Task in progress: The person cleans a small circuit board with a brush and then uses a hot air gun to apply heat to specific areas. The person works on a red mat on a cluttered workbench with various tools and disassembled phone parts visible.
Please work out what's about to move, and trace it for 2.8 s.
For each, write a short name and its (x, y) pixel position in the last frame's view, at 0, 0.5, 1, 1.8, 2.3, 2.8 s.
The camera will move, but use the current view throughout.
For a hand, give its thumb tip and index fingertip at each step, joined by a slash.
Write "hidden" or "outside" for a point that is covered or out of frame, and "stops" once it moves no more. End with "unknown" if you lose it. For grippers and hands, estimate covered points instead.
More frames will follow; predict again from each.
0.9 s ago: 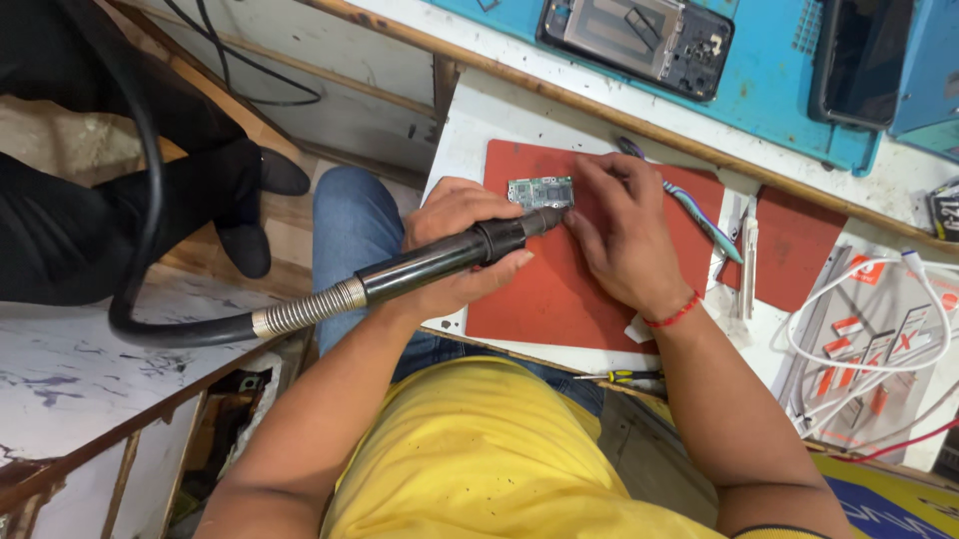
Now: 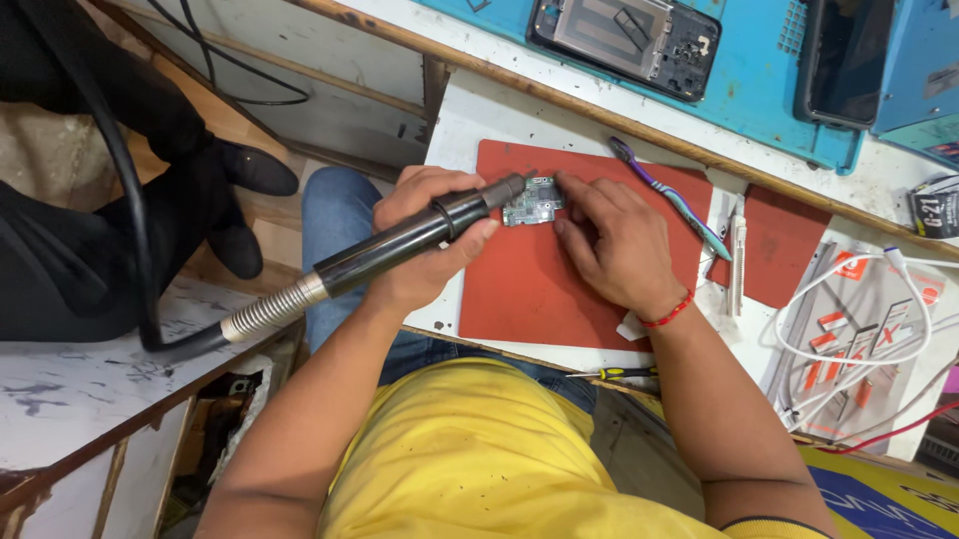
black hot air gun with hose: (382, 252) (385, 256) (390, 252) (402, 269) (398, 264) (411, 272)
left hand: (498, 235)/(480, 193) (503, 236)/(486, 191) (503, 237)/(486, 196) (510, 250)/(495, 208) (510, 251)/(494, 207) (514, 263)/(501, 215)

